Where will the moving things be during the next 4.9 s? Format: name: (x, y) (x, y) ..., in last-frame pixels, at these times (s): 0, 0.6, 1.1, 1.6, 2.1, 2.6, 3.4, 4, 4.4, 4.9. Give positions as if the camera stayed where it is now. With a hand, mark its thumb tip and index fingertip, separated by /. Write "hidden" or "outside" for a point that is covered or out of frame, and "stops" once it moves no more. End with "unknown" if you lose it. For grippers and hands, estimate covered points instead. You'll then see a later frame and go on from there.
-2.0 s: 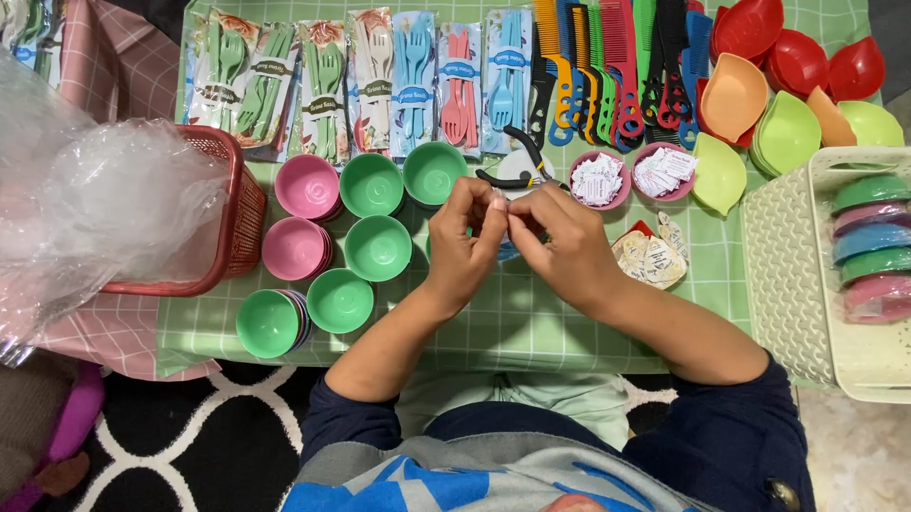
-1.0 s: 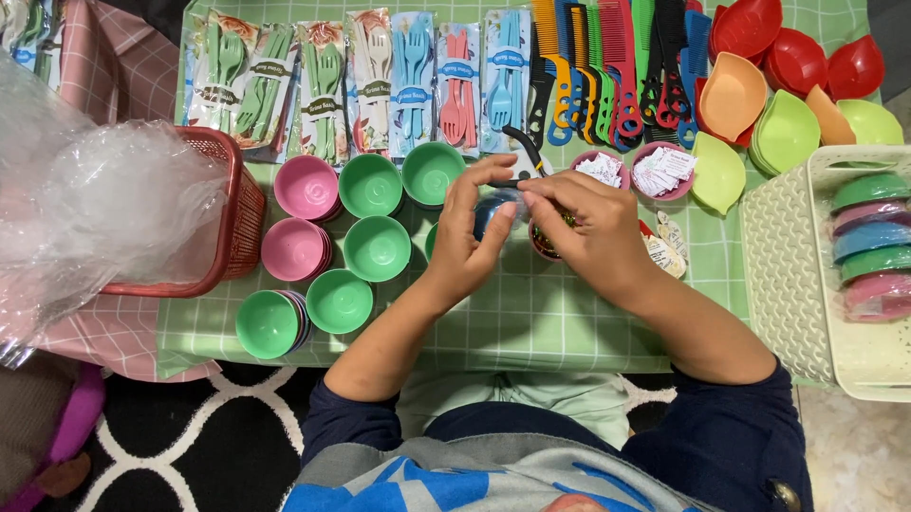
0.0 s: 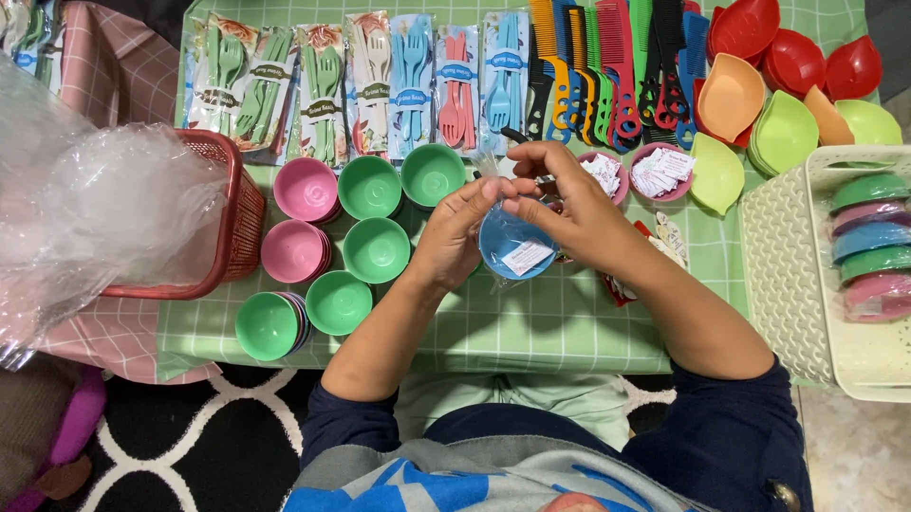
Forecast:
blue bowl in clear plastic bag: (517, 242) (498, 243) (492, 219) (492, 230) (496, 235) (502, 237) (502, 235) (499, 232) (501, 234) (508, 238)
left hand: (498, 180)/(518, 184) (484, 179)/(501, 193) (460, 168)/(477, 174) (464, 172)/(480, 183) (471, 175)/(485, 189) (478, 178)/(492, 191) (477, 178)/(493, 191) (473, 176)/(489, 189) (477, 178)/(493, 192) (493, 181)/(507, 197)
right hand: (508, 201)/(511, 153) (493, 206)/(502, 162) (520, 227)/(527, 144) (520, 246)/(512, 166) (574, 188)/(575, 187) (593, 182)/(561, 151) (582, 191)/(578, 179) (576, 213)/(575, 208) (571, 213)/(576, 212) (584, 219)/(581, 228)

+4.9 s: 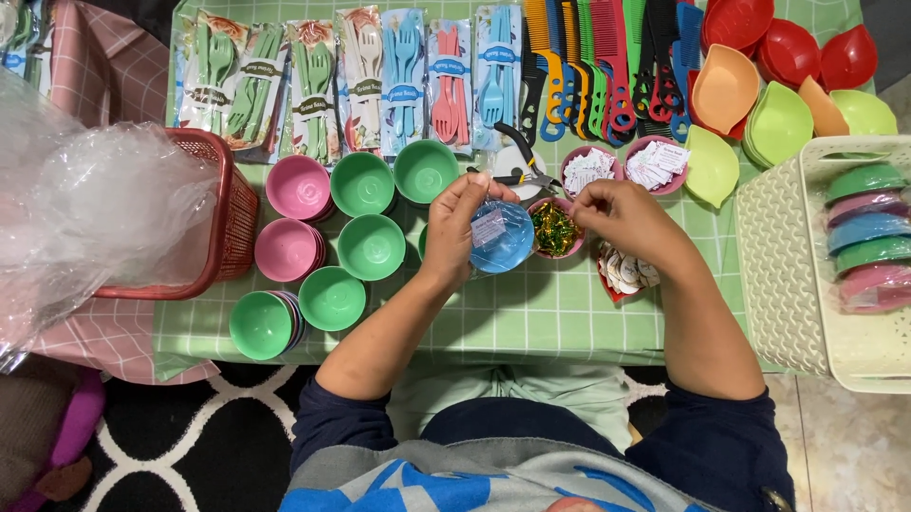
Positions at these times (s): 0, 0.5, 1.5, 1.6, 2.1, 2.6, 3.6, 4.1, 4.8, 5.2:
blue bowl in clear plastic bag: (500, 236) (510, 248) hidden hidden hidden hidden (513, 259) hidden hidden hidden
gold twist tie: (572, 218) (586, 209) (563, 227) (562, 226) (556, 229) (550, 231) (553, 237) hidden hidden hidden
left hand: (484, 178)/(498, 195) (543, 233)/(550, 245) (554, 247)/(550, 250) (553, 247)/(552, 249) (549, 247)/(544, 259) (550, 248)/(545, 250) (546, 250)/(546, 255) (538, 231)/(533, 239) (535, 227)/(528, 235) (529, 221)/(522, 231)
right hand: (576, 215)/(574, 225) (591, 188)/(581, 195) (575, 210)/(560, 218) (570, 216)/(558, 225) (564, 239)/(559, 241) (560, 238)/(559, 239) (562, 237)/(558, 243) (543, 225)/(550, 228) (556, 212)/(565, 222) (548, 221)/(553, 225)

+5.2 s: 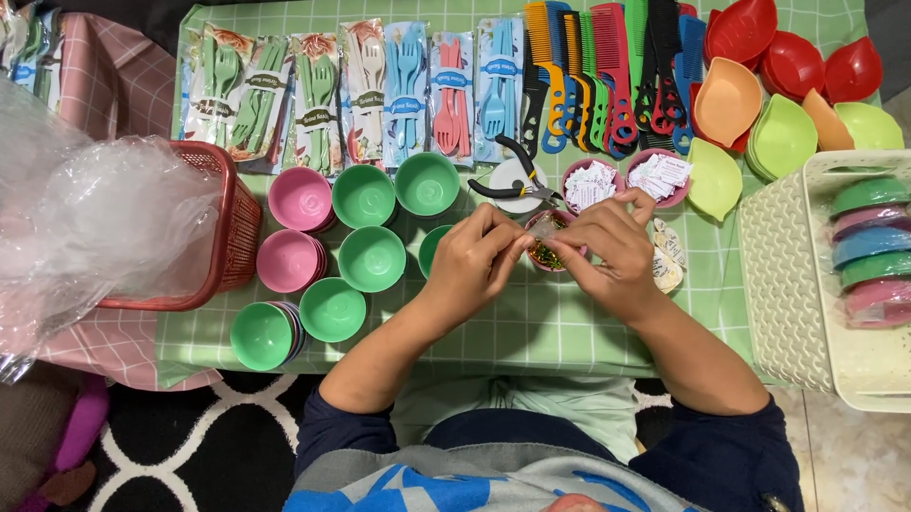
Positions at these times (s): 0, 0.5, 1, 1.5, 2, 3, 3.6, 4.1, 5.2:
blue bowl in clear plastic bag: hidden (495, 257) (531, 269) (535, 273) (544, 286) (543, 283) (549, 282) (540, 277) (532, 284)
gold twist tie: hidden hidden (560, 216) (545, 233) (546, 249) (540, 248) (537, 244) (535, 240) hidden
left hand: (528, 237)/(521, 246) (530, 240)/(533, 244) (527, 234)/(533, 237) (531, 237)/(539, 236) (536, 251)/(541, 246) (536, 246)/(537, 230) (530, 239)/(521, 227) (541, 254)/(540, 230) (550, 251)/(547, 247)
right hand: (547, 236)/(552, 241) (572, 226)/(580, 230) (580, 249)/(588, 247) (543, 247)/(550, 249) (556, 242)/(552, 243) (543, 250)/(545, 241) (546, 245)/(547, 244) (544, 240)/(545, 236) (545, 242)/(551, 213)

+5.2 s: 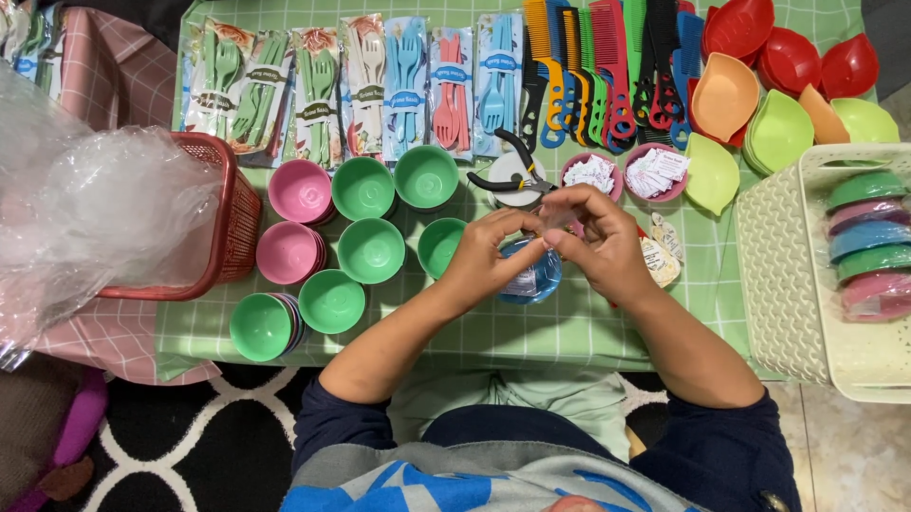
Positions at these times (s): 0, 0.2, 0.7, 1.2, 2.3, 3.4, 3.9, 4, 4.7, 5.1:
blue bowl in clear plastic bag: (530, 273) (531, 274) (531, 274) (525, 265) (519, 250) (515, 235) (593, 223) (730, 217) (894, 319) (882, 338)
gold twist tie: hidden hidden hidden hidden (522, 207) hidden hidden (786, 232) hidden hidden
left hand: (548, 241)/(544, 237) (556, 249)/(553, 239) (556, 256)/(549, 251) (548, 247)/(547, 246) (521, 216)/(527, 203) (509, 205)/(519, 195) (548, 258)/(499, 169) (522, 241)/(477, 173) (523, 232)/(491, 171) (525, 232)/(496, 173)
right hand: (543, 232)/(549, 203) (547, 226)/(548, 217) (546, 231)/(546, 224) (547, 227)/(550, 234) (540, 221)/(534, 238) (528, 231)/(538, 182) (626, 223)/(628, 211) (805, 227)/(805, 226) outside (860, 340)/(873, 381)

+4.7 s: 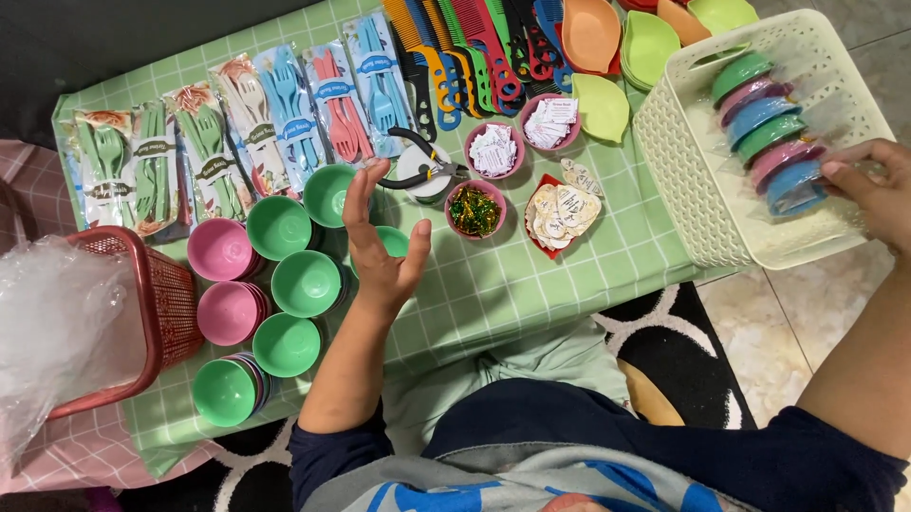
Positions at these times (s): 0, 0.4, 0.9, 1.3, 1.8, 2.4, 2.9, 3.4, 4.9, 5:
blue bowl in clear plastic bag: (797, 186) (794, 206) (792, 176) (793, 175) (774, 196) stops
left hand: (421, 220)/(363, 175) (424, 220)/(369, 175) (410, 214)/(361, 171) (397, 211)/(348, 172) (373, 210)/(326, 178) (428, 255)/(433, 234) (105, 375)/(89, 393) (49, 373)/(16, 395) (340, 190)/(348, 184) (344, 188)/(355, 183)
right hand: (824, 165)/(830, 164) (777, 214)/(800, 247) (759, 187)/(783, 195) (758, 192)/(810, 219) (578, 105)/(601, 123) (525, 81)/(545, 100) (528, 84)/(547, 100) (519, 90)/(539, 105) (471, 111)/(472, 113) (446, 136)/(439, 130)

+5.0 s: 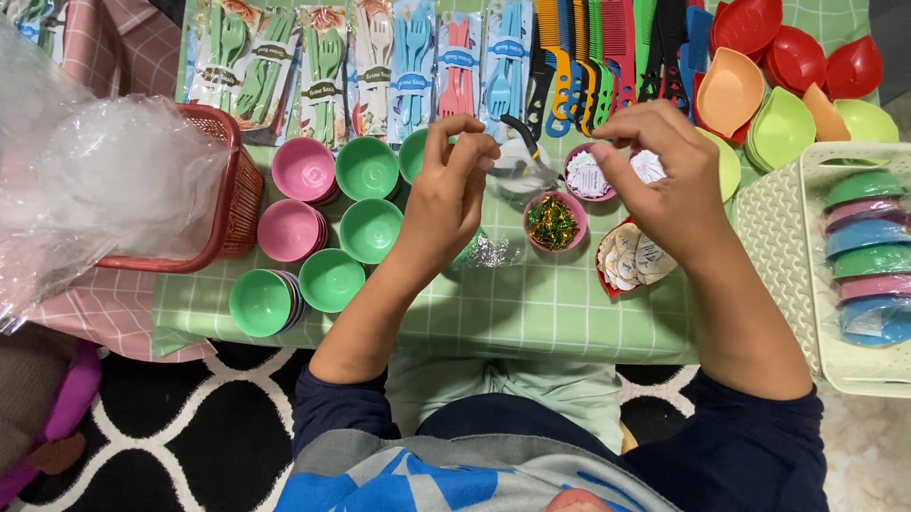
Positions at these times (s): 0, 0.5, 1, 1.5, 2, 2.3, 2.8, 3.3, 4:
small clear plastic bag: (505, 210) (506, 219) (525, 168) (433, 158) (441, 147) (440, 146) (512, 173) (513, 197) (518, 242)
green plastic bowl: (458, 245) (458, 245) (458, 245) (458, 245) (451, 239) (455, 240) (658, 93) (569, 110) (538, 140)
left hand: (475, 156)/(492, 155) (473, 167)/(491, 171) (499, 216)/(507, 171) (402, 155)/(409, 147) (436, 163)/(434, 159) (423, 157)/(421, 150) (483, 185)/(486, 180) (505, 193)/(509, 190) (500, 187)/(504, 190)
right hand: (596, 142)/(593, 134) (530, 184)/(518, 180) (576, 165)/(568, 172) (498, 174)/(491, 170) (468, 223)/(479, 217) (467, 222)/(478, 221) (714, 93)/(744, 109) (623, 118)/(630, 127) (574, 127)/(582, 131)

